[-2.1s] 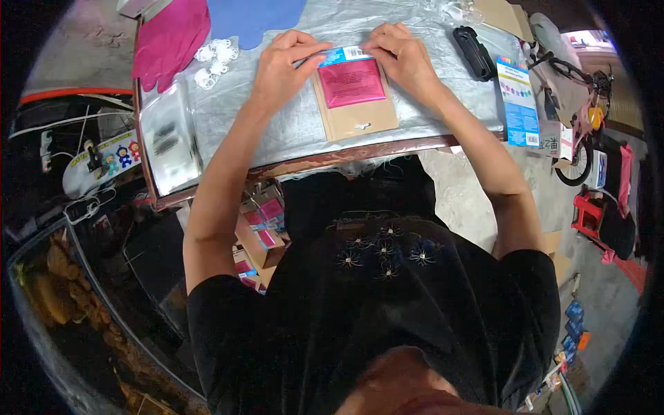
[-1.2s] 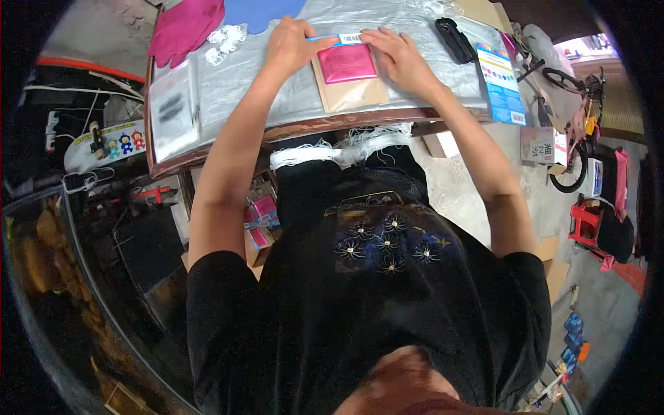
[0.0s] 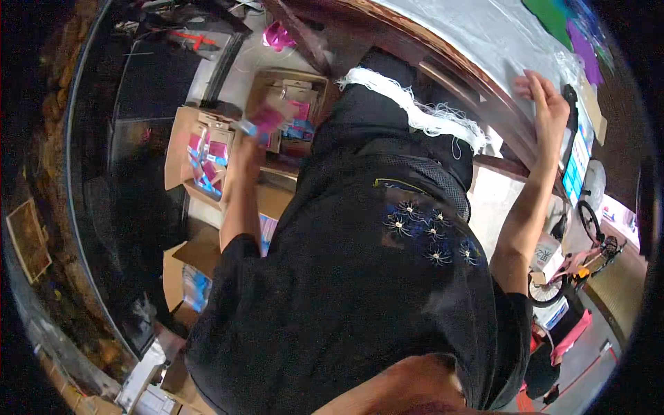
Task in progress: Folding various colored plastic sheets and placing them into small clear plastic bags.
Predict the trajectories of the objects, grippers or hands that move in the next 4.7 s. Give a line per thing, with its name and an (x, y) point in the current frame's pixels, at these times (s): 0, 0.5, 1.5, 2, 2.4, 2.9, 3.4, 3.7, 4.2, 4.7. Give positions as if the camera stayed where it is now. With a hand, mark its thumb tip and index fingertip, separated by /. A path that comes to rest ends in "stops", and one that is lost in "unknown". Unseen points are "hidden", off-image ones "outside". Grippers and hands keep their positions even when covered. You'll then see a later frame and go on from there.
clear packet of folded sheets with cardboard backing: (270, 117) (298, 111) (297, 105) stops
left hand: (255, 131)/(256, 144) (284, 128)/(283, 130) outside outside outside outside outside outside unknown
right hand: (529, 76)/(520, 69) (530, 89)/(523, 82) (527, 90)/(521, 84) (515, 66)/(513, 58) outside outside outside outside outside outside

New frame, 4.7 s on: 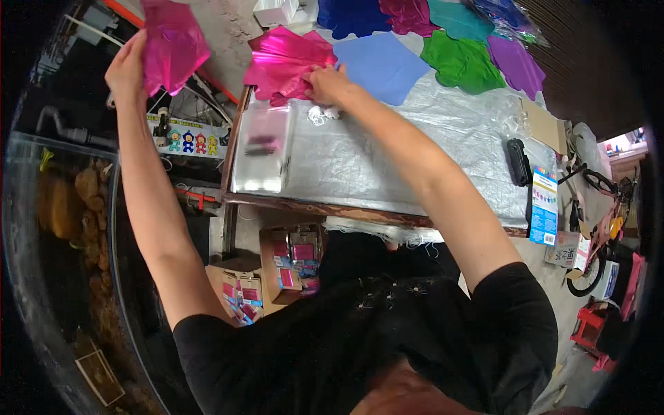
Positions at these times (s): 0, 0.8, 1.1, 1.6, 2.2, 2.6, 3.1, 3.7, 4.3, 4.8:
pink foil star sheet: (172, 44) (403, 145) (409, 146) (421, 152) (422, 166) (422, 166) (422, 166) (422, 166) (422, 166) (416, 179)
light blue foil star sheet: (382, 65) (382, 65) (382, 65) (382, 65) (382, 63) (375, 64) (320, 22) (412, 95) (432, 145) (431, 140)
left hand: (135, 38)/(136, 36) (415, 205)/(426, 202) (372, 193)/(385, 188) (380, 99)/(382, 95) (380, 87)/(370, 86) (370, 71)/(366, 73) outside (431, 62)/(449, 41) (378, 158)/(386, 148) (364, 131)/(362, 124)
right hand: (306, 94)/(302, 78) (457, 152)/(452, 128) (436, 167)/(433, 141) (449, 177)/(449, 149) (420, 111)/(415, 88) (400, 96)/(400, 85) (374, 92)/(385, 68) (477, 81)/(458, 89) (487, 152)/(483, 155) (466, 167)/(470, 167)

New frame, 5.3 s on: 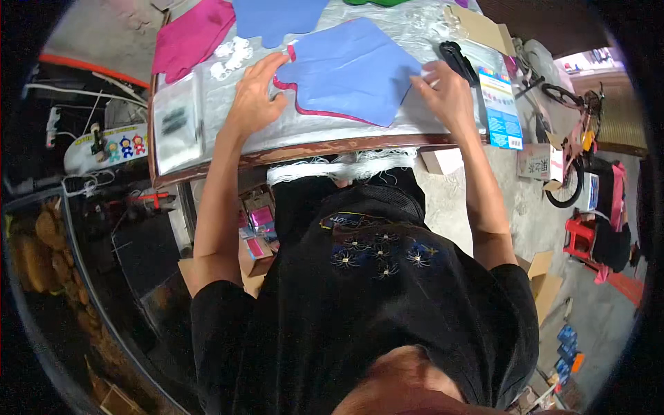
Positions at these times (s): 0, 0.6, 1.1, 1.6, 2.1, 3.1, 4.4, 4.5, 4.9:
pink foil star sheet: (332, 115) (332, 115) (332, 115) (332, 115) (332, 115) hidden (303, 96) (300, 96) (299, 49)
light blue foil star sheet: (351, 73) (354, 80) (354, 80) (354, 80) (354, 80) (354, 80) (319, 98) (316, 99) (367, 122)
green foil star sheet: outside outside outside outside outside (373, 5) (382, 70) (377, 71) (372, 74)
left hand: (279, 92)/(287, 58) (292, 64)/(304, 41) (380, 7)/(380, 1) outside outside (344, 5)/(360, 2) (295, 74)/(285, 69) (295, 75)/(286, 69) (324, 92)/(312, 68)
right hand: (418, 86)/(426, 69) (424, 85)/(422, 57) (453, 60)/(450, 38) (416, 9)/outside (381, 1)/outside (440, 0)/(414, 6) (416, 76)/(414, 71) (415, 77)/(413, 72) (408, 78)/(408, 75)

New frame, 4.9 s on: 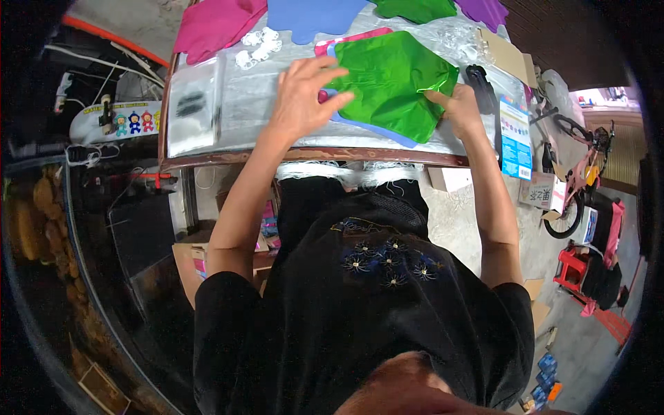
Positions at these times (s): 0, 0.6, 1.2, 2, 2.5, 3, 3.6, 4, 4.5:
purple foil star sheet: (482, 10) (482, 10) (482, 10) outside (467, 2) outside outside (486, 40) (403, 83)
left hand: (344, 97)/(334, 71) (339, 129)/(337, 81) (473, 16)/(472, 11) (473, 14)/(465, 8) (470, 10)/(464, 8) outside outside (426, 30)/(441, 39) (356, 99)/(368, 91)
right hand: (427, 93)/(426, 90) (432, 100)/(447, 79) (518, 97)/(523, 82) (503, 38)/(501, 21) (492, 22)/(499, 14) (468, 18)/(478, 13) (483, 7)/(487, 6) (539, 51)/(480, 49) (438, 83)/(430, 88)

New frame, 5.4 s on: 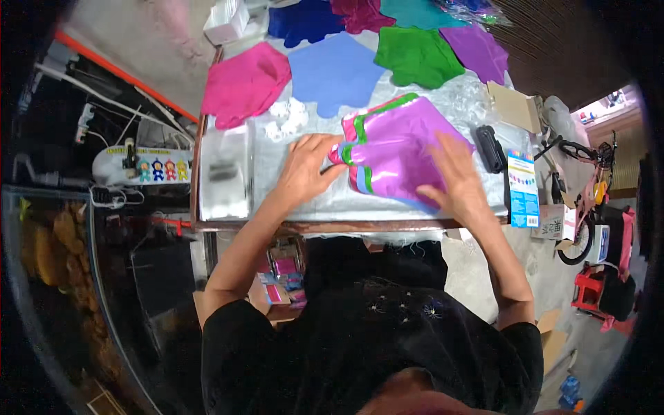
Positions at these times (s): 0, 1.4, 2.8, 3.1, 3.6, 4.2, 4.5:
purple foil star sheet: (407, 150) (409, 178) stops
dark blue foil star sheet: (304, 21) (299, 20) outside outside (473, 110) (427, 141) (413, 149)
left hand: (342, 163)/(342, 137) (306, 34)/(299, 37) outside outside (440, 111)/(454, 111) (373, 174)/(389, 169) (374, 179)/(386, 171)
right hand: (423, 187)/(438, 150) (336, 38)/(320, 30) (308, 34)/(309, 30) (322, 31)/(322, 27) (499, 95)/(457, 94) (478, 162)/(470, 143) (470, 159)/(468, 163)

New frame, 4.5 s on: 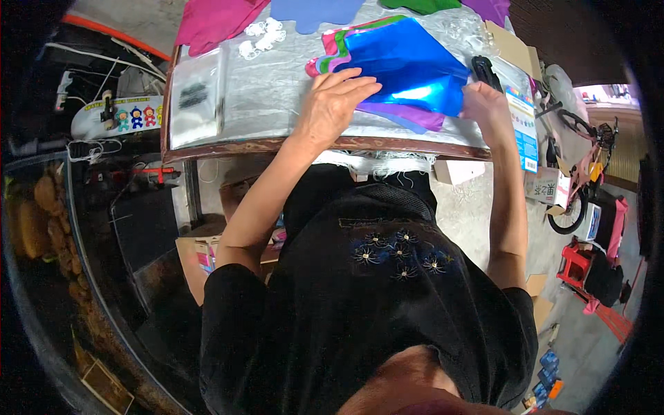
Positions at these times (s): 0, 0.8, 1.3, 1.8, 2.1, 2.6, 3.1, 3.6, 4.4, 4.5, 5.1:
pink foil star sheet: (329, 44) (329, 44) (330, 42) (307, 52) (309, 95) (309, 92) stops
light blue foil star sheet: (405, 123) (365, 103) (339, 92) (315, 94) (319, 99) stops
green foil star sheet: (341, 43) (341, 43) (345, 41) (322, 42) (321, 47) (329, 41) stops
purple foil star sheet: (407, 113) (407, 113) (360, 94) (336, 97) (342, 99) (334, 91) stops
dark blue foil star sheet: (405, 67) (414, 80) (413, 77) (392, 76) (395, 78) (398, 75) (402, 81) stops
left hand: (360, 97)/(374, 88) (359, 111)/(360, 90) (334, 68)/(313, 59) (312, 65)/(300, 46) (304, 67)/(301, 55) (287, 63)/(287, 57) outside outside outside outside outside
right hand: (468, 89)/(466, 93) (447, 112)/(457, 99) (427, 117)/(433, 87) (410, 118)/(416, 89) (410, 107)/(418, 80) (410, 101)/(417, 73) (470, 72)/(469, 45) (475, 59)/(467, 35) outside outside outside

